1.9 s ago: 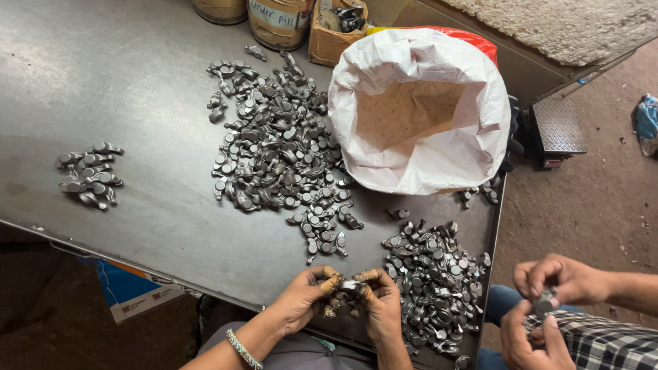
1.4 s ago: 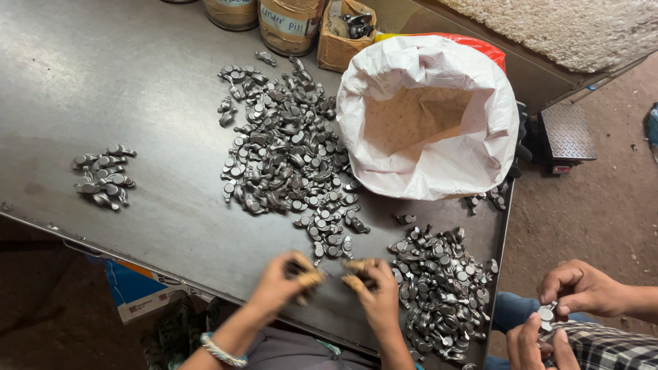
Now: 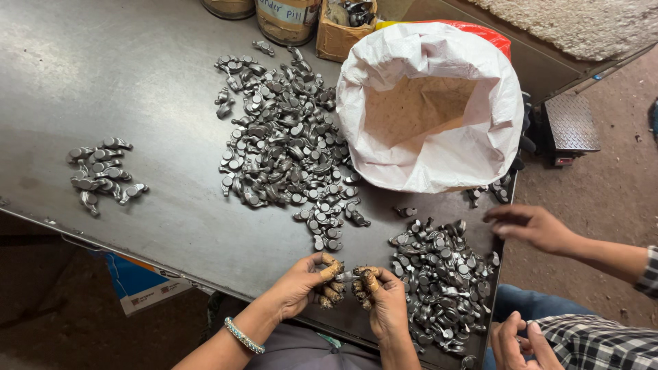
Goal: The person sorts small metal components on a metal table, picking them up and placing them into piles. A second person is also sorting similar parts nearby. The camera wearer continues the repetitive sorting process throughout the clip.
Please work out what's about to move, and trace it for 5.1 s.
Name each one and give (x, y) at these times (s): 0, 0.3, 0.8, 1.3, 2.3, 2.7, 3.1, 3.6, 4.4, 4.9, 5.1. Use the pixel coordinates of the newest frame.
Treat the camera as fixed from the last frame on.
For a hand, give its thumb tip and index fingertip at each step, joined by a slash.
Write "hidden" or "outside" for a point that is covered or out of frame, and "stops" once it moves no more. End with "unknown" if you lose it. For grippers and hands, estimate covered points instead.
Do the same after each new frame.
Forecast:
small metal rocker arm: (347, 276) (345, 280) (472, 278) hidden hidden hidden hidden hidden hidden hidden hidden
small metal rocker arm: hidden hidden hidden (359, 218) (369, 274) (366, 274) (356, 287) (345, 294) (338, 285) (345, 285) (348, 282)
left hand: (333, 267)/(334, 266) (334, 268)/(334, 267) (325, 260)/(318, 217) (325, 258)/(321, 220) (325, 261)/(319, 225) (330, 269)/(322, 233) (353, 307)/(358, 266) (346, 304)/(345, 280) (340, 301)/(329, 277) stops
right hand: (368, 274)/(364, 272) (361, 278)/(361, 274) (458, 262)/(476, 265) (352, 226)/(362, 213) (381, 284)/(387, 259) (379, 283)/(381, 260) (370, 287)/(360, 265) (357, 288)/(346, 265) (358, 293)/(362, 281) (365, 290)/(377, 282) (367, 287)/(378, 283)

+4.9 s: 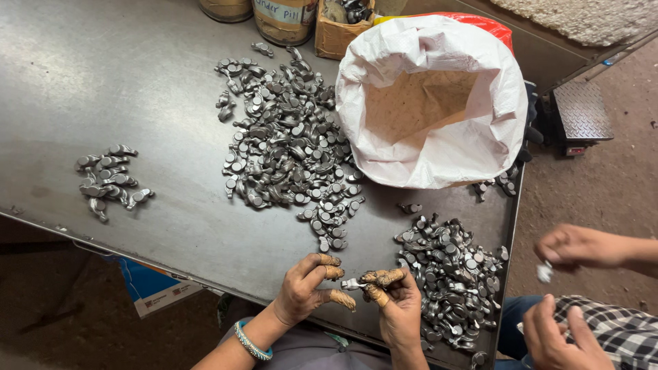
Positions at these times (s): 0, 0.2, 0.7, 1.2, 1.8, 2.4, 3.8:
white woven sack: (431, 102) (431, 102) (431, 102) (431, 102) (431, 102) (431, 102) (401, 102)
small metal rocker arm: (353, 284) (355, 281) (487, 280) hidden hidden hidden hidden
small metal rocker arm: hidden hidden hidden (337, 244) (371, 282) (374, 280) (403, 263)
left hand: (347, 300)/(338, 272) (347, 301)/(337, 272) (331, 262)/(308, 211) (321, 266)/(314, 213) (331, 282)/(327, 238) (332, 285)/(326, 244) (333, 165)/(359, 141)
right hand: (373, 288)/(384, 279) (375, 285)/(386, 281) (472, 262)/(484, 262) (336, 260)/(336, 240) (383, 287)/(382, 261) (380, 291)/(385, 265) (395, 256)/(398, 246)

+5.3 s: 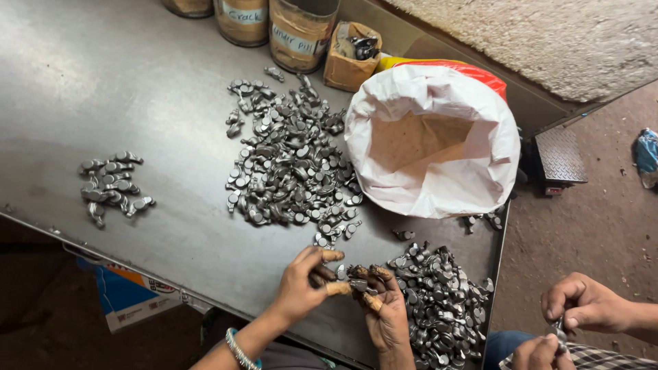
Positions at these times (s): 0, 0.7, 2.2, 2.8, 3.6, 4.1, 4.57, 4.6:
small metal rocker arm: (355, 282) (434, 283) hidden hidden hidden hidden hidden hidden
small metal rocker arm: hidden (338, 278) (347, 290) (346, 291) hidden hidden hidden hidden
small metal rocker arm: hidden hidden hidden hidden (330, 273) (340, 282) (363, 287) (362, 287)
left hand: (349, 288)/(340, 256) (343, 253)/(343, 205) (339, 284)/(343, 273) (333, 282)/(334, 276) (306, 265)/(307, 238) (309, 265)/(305, 239) (305, 261)/(299, 235) (304, 260)/(298, 235)
right hand: (370, 297)/(376, 268) (434, 300)/(428, 282) (350, 303)/(359, 283) (349, 304)/(359, 289) (358, 288)/(363, 271) (337, 293)/(344, 282) (372, 295)/(375, 268) (371, 295)/(375, 268)

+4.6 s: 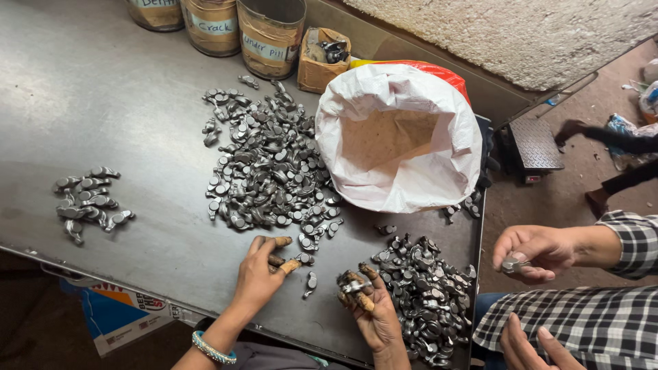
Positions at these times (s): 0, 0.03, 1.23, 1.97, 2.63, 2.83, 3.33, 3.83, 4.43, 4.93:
small metal rocker arm: (354, 286) (353, 286) (439, 286) hidden hidden hidden hidden hidden hidden hidden
small metal rocker arm: (303, 258) (303, 258) (300, 260) (327, 285) (431, 291) hidden hidden hidden hidden hidden
small metal rocker arm: (309, 285) (309, 285) (309, 285) (309, 285) (309, 285) (309, 285) (327, 299) (341, 301) (390, 295) hidden
left hand: (294, 265)/(287, 240) (293, 264)/(285, 240) (298, 268)/(296, 256) (317, 292)/(310, 271) (298, 259)/(316, 227) (294, 256)/(315, 227) (302, 272)/(313, 240) (324, 311)/(331, 281) (300, 270)/(311, 242) (300, 272)/(310, 252)
right hand: (363, 293)/(364, 266) (362, 294)/(365, 266) (440, 294)/(445, 276) (340, 292)/(340, 275) (428, 288)/(435, 280) (334, 295)/(340, 276) (325, 312)/(329, 286) (341, 316)/(353, 292) (388, 290)/(389, 280) (336, 281)/(346, 266)

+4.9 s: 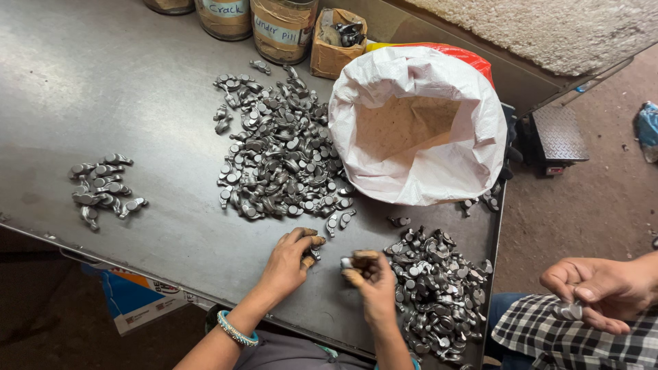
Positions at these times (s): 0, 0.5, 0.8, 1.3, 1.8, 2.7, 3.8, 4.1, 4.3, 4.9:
small metal rocker arm: (350, 264) (370, 285) (370, 283) (364, 292) (359, 294) (336, 277) (127, 215) (133, 213) stops
small metal rocker arm: (314, 253) (313, 255) (313, 258) (321, 281) (318, 286) hidden (326, 276) (341, 271) (349, 280) (360, 284)
left hand: (310, 260)/(321, 242) (310, 261)/(319, 243) (312, 264)/(320, 246) (325, 292)/(328, 268) (343, 297)/(342, 273) (321, 268)/(324, 263) (143, 192)/(129, 202) (170, 200)/(148, 198) (280, 234)/(264, 220) (348, 291)/(340, 276)
right hand: (347, 271)/(357, 256) (380, 290)/(380, 265) (379, 288)/(373, 266) (373, 287)/(359, 280) (371, 288)/(356, 283) (348, 294)/(357, 276) (312, 286)/(325, 261) (332, 278)/(342, 262) (357, 284)/(363, 261) (369, 292)/(378, 268)

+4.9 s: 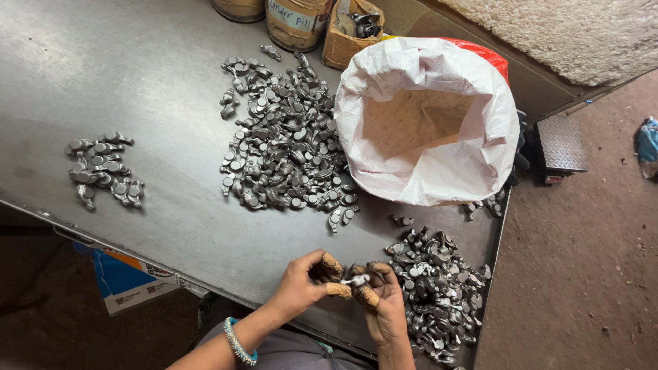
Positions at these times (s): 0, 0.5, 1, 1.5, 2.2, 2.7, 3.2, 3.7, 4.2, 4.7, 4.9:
small metal rocker arm: (356, 280) (436, 268) hidden hidden hidden hidden hidden hidden hidden hidden hidden
small metal rocker arm: (335, 218) (335, 218) (328, 244) (350, 274) (344, 275) (346, 281) (348, 284) (197, 217) (136, 207) (116, 210) (116, 210)
small metal rocker arm: hidden hidden hidden hidden hidden hidden hidden (330, 239) (343, 260) (347, 276) (348, 280)
left hand: (343, 286)/(337, 271) (252, 218)/(242, 153) (255, 231)/(254, 175) (301, 269)/(294, 210) (332, 267)/(332, 259) (330, 272)/(333, 270) (330, 276)/(330, 274) (222, 210)/(212, 204) (163, 189)/(144, 186) (337, 275)/(340, 263) (335, 278)/(339, 268)
right hand: (364, 288)/(374, 265) (441, 280)/(444, 264) (333, 248)/(324, 235) (345, 285)/(354, 268) (346, 297)/(361, 274) (360, 287)/(365, 277) (366, 283)/(359, 276) (328, 253)/(334, 228) (345, 266)/(353, 253) (356, 286)/(364, 274) (357, 288)/(363, 278)

